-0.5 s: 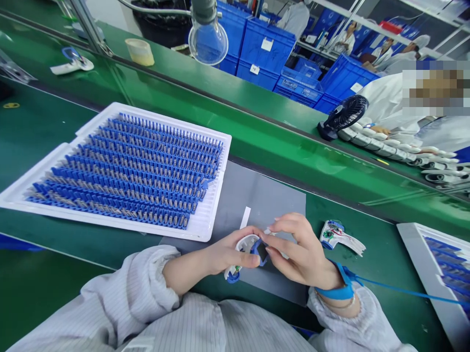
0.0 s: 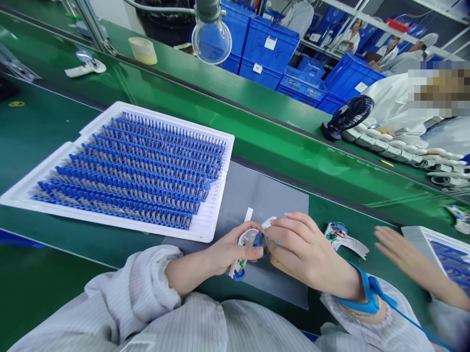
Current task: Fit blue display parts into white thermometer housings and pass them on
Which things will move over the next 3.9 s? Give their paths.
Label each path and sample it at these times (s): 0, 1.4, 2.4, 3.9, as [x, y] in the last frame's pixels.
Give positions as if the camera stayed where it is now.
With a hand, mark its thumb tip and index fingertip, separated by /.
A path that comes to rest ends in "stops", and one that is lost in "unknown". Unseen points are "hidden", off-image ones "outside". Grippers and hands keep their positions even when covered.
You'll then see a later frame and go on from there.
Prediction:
white thermometer housing: [243, 246] [247, 255] [246, 259] [246, 249]
blue display part: [259, 240] [257, 251] [255, 250] [254, 244]
left hand: [266, 253]/[263, 236] [268, 282]/[266, 244] [269, 264]/[270, 236] [262, 254]/[266, 234]
right hand: [271, 248]/[267, 251] [270, 265]/[260, 259] [270, 254]/[268, 236] [266, 250]/[264, 249]

